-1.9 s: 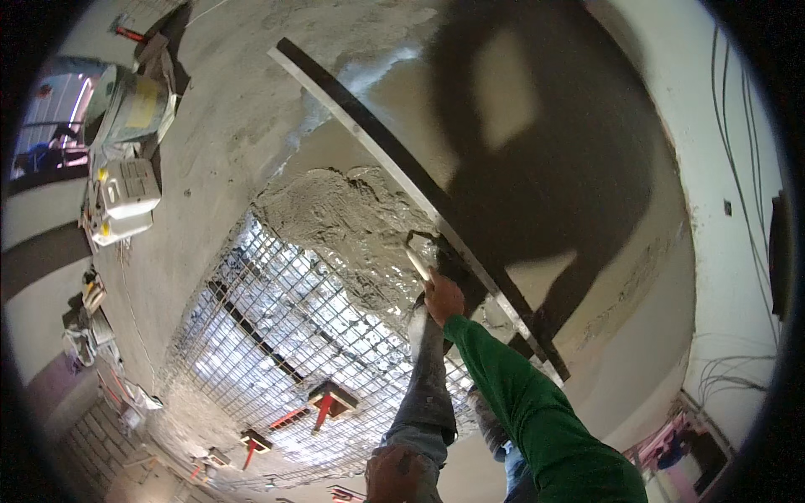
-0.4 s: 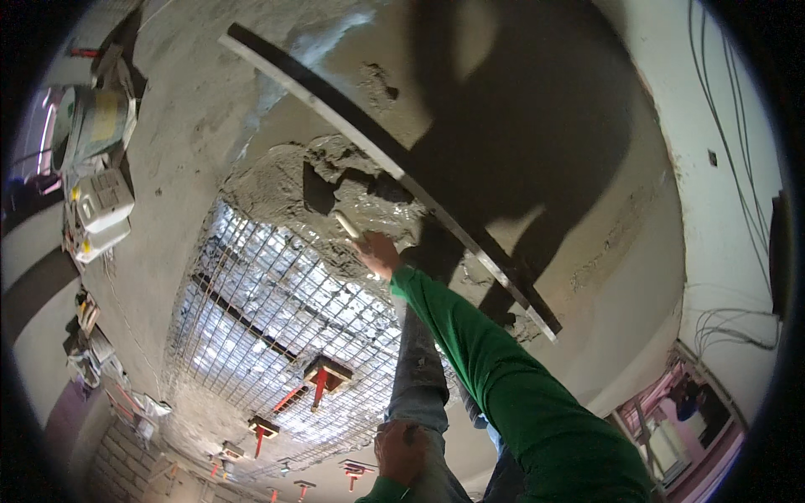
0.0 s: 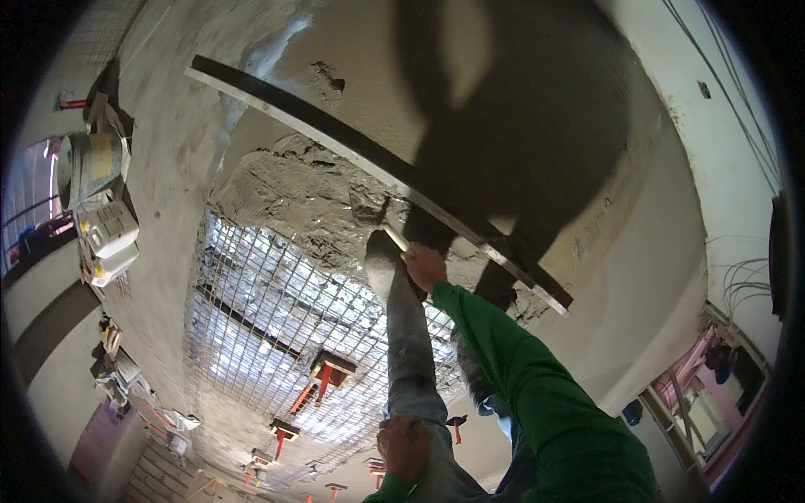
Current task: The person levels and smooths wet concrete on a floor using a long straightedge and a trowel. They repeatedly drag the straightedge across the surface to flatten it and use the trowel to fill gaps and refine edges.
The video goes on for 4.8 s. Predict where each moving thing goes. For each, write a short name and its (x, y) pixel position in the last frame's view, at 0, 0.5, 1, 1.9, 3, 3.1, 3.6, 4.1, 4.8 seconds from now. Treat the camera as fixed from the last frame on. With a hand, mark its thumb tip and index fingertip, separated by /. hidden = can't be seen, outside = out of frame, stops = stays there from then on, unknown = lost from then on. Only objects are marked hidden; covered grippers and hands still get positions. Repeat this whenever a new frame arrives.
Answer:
wooden-handled trowel: (381, 221) (390, 215) (401, 138) (347, 236) (353, 164) (372, 143) (384, 86) (312, 121) (362, 163)
left hand: (424, 427)/(416, 422) (406, 419)/(398, 417) (385, 405)/(380, 402) (393, 416)/(386, 415) (375, 425)/(359, 413) (348, 433)/(331, 418) (216, 402)/(201, 370) (173, 395)/(169, 363) (113, 304)/(111, 256)
right hand: (403, 255)/(410, 255) (409, 255)/(411, 235) (433, 194)/(437, 171) (380, 269)/(386, 260) (400, 224)/(400, 197) (412, 201)/(415, 177) (386, 127)/(385, 140) (306, 185)/(323, 183) (333, 226)/(344, 227)

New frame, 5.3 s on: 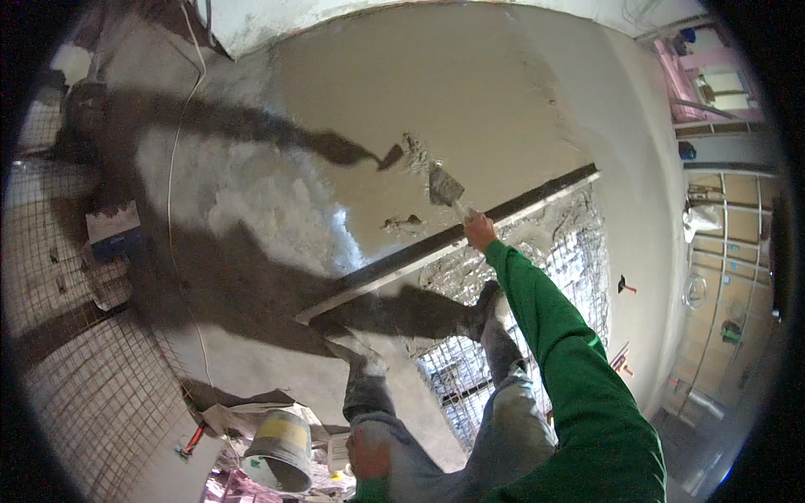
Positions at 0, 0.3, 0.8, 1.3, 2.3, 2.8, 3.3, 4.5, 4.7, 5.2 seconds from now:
wooden-handled trowel: (453, 200) (437, 174) (421, 232) (499, 246) (501, 255) stops
left hand: (391, 443)/(358, 429) (380, 450)/(362, 440) (388, 444)/(364, 439) (393, 444)/(369, 439) (394, 457)/(371, 451) (392, 449)/(374, 443) (376, 436)/(359, 424) (181, 357)/(179, 346) (136, 332)/(141, 319) (100, 248)/(120, 241)
right hand: (463, 222)/(466, 214) (434, 198)/(434, 196) (450, 250)/(439, 240) (514, 276)/(514, 262) (507, 276)/(513, 271) (417, 313)/(421, 315) (413, 341)/(420, 333) (264, 313)/(270, 321) (253, 295)/(252, 305) (231, 325)/(237, 329)

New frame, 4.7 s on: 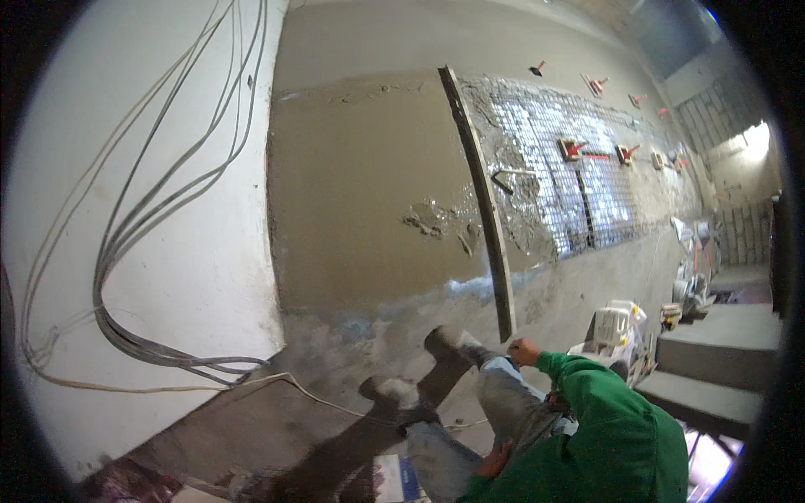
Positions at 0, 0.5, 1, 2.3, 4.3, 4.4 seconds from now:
long metal straightedge: (487, 195) (487, 195) (487, 195) (493, 214) (323, 220) (323, 219)
left hand: (513, 440)/(499, 442) (473, 446)/(460, 438) (418, 340)/(409, 326) (500, 257)/(486, 247) (343, 262)/(332, 259) (342, 261)/(332, 259)
right hand: (507, 352)/(511, 355) (515, 377)/(517, 375) (505, 316)/(520, 308) (504, 328)/(513, 321) (374, 345)/(377, 345) (373, 344)/(377, 344)

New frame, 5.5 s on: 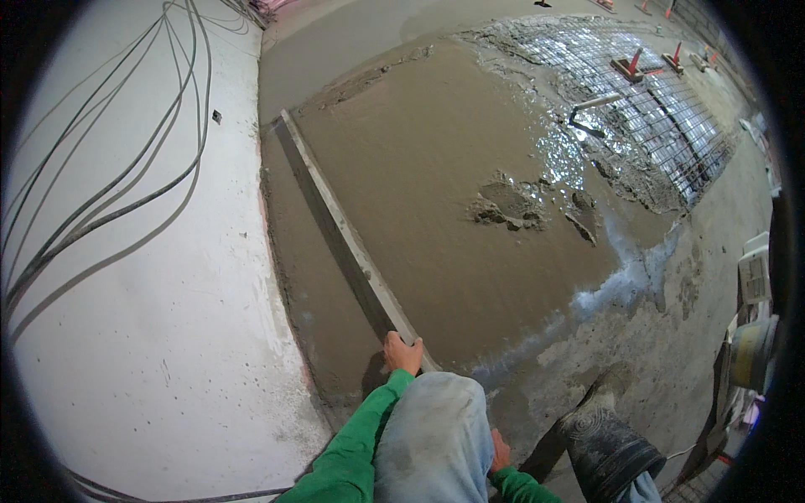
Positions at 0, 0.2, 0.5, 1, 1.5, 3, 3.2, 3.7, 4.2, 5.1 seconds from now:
long metal straightedge: (365, 265) (366, 265) (364, 257) (373, 258) (378, 254) (392, 247) (397, 248) (406, 242) (414, 233) (430, 233)
left hand: (419, 339)/(399, 338) (417, 335)/(396, 333) (411, 327)/(393, 321) (420, 330)/(402, 324) (423, 328)/(406, 322) (439, 323)/(419, 315) (443, 322)/(422, 314) (453, 320)/(433, 313) (463, 315)/(444, 308) (474, 311)/(456, 306)
right hand: (480, 441)/(484, 439) (479, 445)/(484, 441) (480, 445)/(486, 437) (493, 448)/(501, 441) (499, 456)/(508, 449) (495, 448)/(503, 442) (495, 448)/(503, 442) (503, 441)/(508, 439) (517, 437)/(520, 437) (516, 438)/(523, 432)

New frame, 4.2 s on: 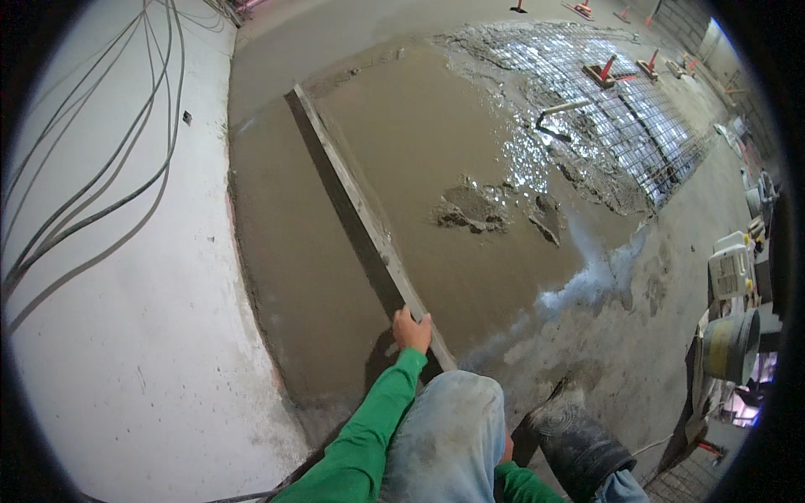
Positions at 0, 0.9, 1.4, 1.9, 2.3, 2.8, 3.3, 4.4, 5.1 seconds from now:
long metal straightedge: (379, 236) (394, 236) (400, 232) (405, 228) (409, 221) (410, 225) (421, 254) (440, 268) (447, 257)
left hand: (428, 316)/(409, 310) (439, 312)/(421, 307) (443, 310)/(424, 304) (448, 305)/(429, 298) (453, 298)/(433, 291) (452, 293)/(433, 291) (449, 309)/(418, 302) (477, 342)/(456, 335) (489, 335)/(467, 327)
right hand: (488, 434)/(491, 433) (488, 434)/(495, 428) (487, 432)/(494, 430) (489, 429)/(497, 426) (537, 420)/(543, 403) (543, 424)/(551, 405) (490, 442)/(497, 408) (503, 435)/(511, 404) (514, 424)/(522, 397)

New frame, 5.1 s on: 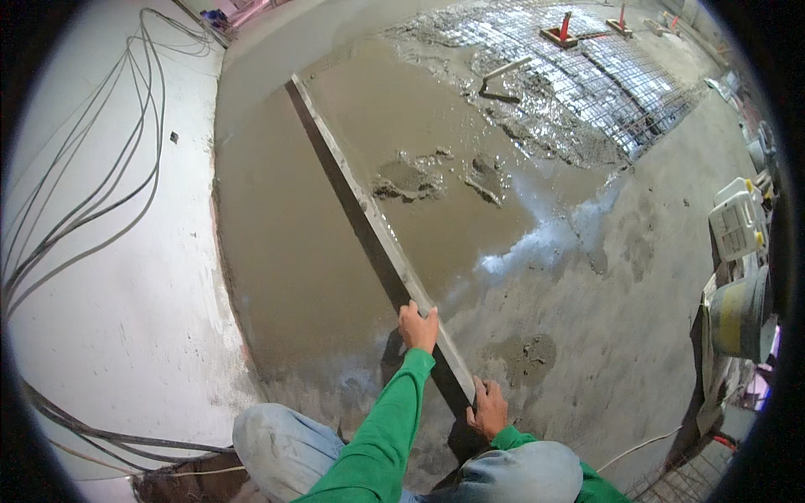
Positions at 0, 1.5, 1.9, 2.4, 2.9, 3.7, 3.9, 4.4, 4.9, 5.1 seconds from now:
long metal straightedge: (381, 229) (403, 223) (405, 220) (408, 215) (414, 216) (417, 209) (417, 208) (420, 211) (421, 215) (417, 207)
left hand: (434, 307)/(412, 300) (454, 306)/(430, 297) (458, 302)/(434, 293) (463, 296)/(439, 288) (464, 302)/(440, 292) (474, 292)/(449, 282) (464, 291)/(436, 279) (388, 268)/(385, 258) (406, 279)/(413, 266) (432, 248)/(423, 239)
right hand: (469, 407)/(476, 376) (484, 407)/(494, 376) (488, 405)/(497, 374) (492, 400)/(500, 371) (493, 400)/(502, 370) (501, 395)/(509, 364) (498, 396)/(508, 365) (492, 395)/(505, 367) (495, 391)/(510, 365) (498, 386)/(513, 360)

